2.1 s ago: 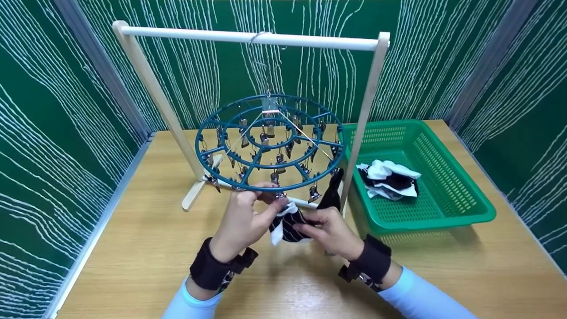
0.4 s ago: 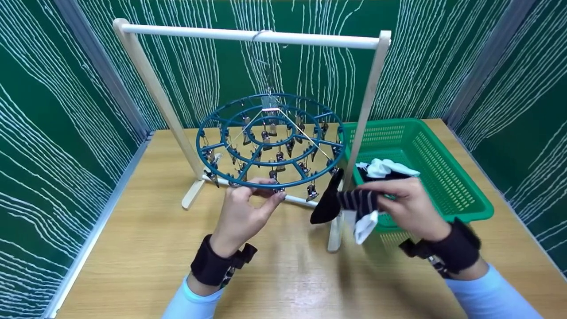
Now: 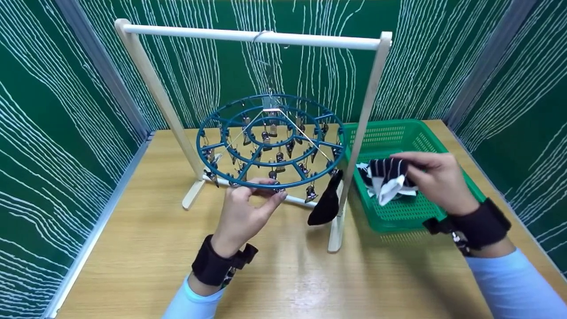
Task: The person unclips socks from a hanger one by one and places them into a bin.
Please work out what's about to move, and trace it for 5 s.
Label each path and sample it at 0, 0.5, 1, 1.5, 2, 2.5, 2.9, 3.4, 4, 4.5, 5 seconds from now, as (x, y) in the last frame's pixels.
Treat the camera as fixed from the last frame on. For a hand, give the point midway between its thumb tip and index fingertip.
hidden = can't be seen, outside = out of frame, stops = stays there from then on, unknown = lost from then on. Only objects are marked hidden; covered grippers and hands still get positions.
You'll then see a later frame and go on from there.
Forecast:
black and white striped sock: (387, 174) (390, 147) (380, 143) (378, 151) (374, 161) (372, 163) (376, 167) stops
plain black sock: (326, 205) (326, 205) (326, 205) (326, 205) (326, 205) (326, 205) (326, 205) (326, 205) (326, 205) (318, 210) (317, 214)
left hand: (294, 188) (293, 187) (294, 188) (294, 187) (293, 187) (293, 187) (293, 187) (293, 187) (292, 190) (289, 196) (265, 194)
right hand: (406, 160) (410, 133) (408, 130) (405, 159) (404, 169) (397, 163) (395, 140) (384, 148) (344, 163) (337, 166) (334, 167)

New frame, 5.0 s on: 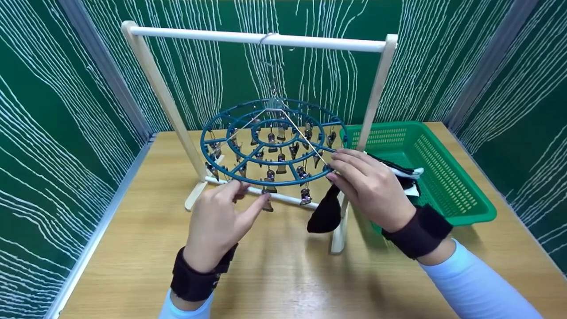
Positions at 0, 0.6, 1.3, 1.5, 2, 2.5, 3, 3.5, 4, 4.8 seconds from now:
plain black sock: (325, 214) (321, 218) (309, 225) (301, 225) (289, 226) stops
left hand: (270, 194) (282, 181) (265, 176) (256, 173) (243, 167) (247, 174) (289, 197) (302, 196) stops
right hand: (339, 168) (331, 173) (323, 174) (335, 164) (334, 165) (334, 168) (335, 166) (336, 168) (336, 171) (340, 202)

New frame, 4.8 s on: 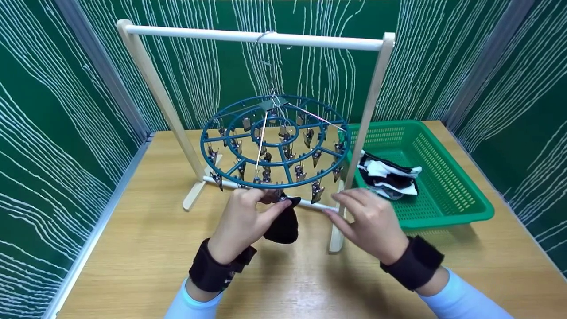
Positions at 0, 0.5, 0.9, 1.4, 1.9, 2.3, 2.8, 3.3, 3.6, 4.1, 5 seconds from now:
plain black sock: (283, 226) (285, 226) (285, 226) (288, 229) (289, 227) (298, 230) (316, 227) (350, 207) (376, 195) (403, 163) (401, 152)
right hand: (338, 202) (311, 216) (295, 224) (300, 229) (302, 229) (309, 226) (328, 214) (363, 194) (390, 179) (423, 148) (416, 136)

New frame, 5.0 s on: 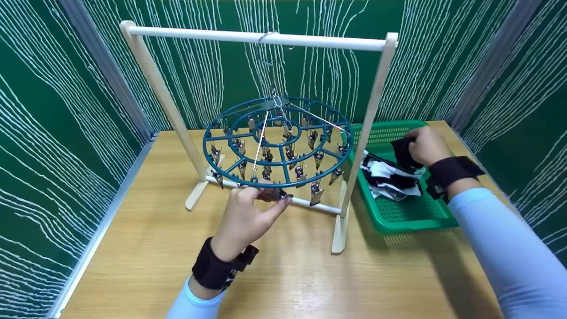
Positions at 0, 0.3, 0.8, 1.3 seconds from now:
plain black sock: (405, 152) (393, 159) (377, 172) (382, 170)
right hand: (420, 136) (406, 150) (396, 172) (399, 170)

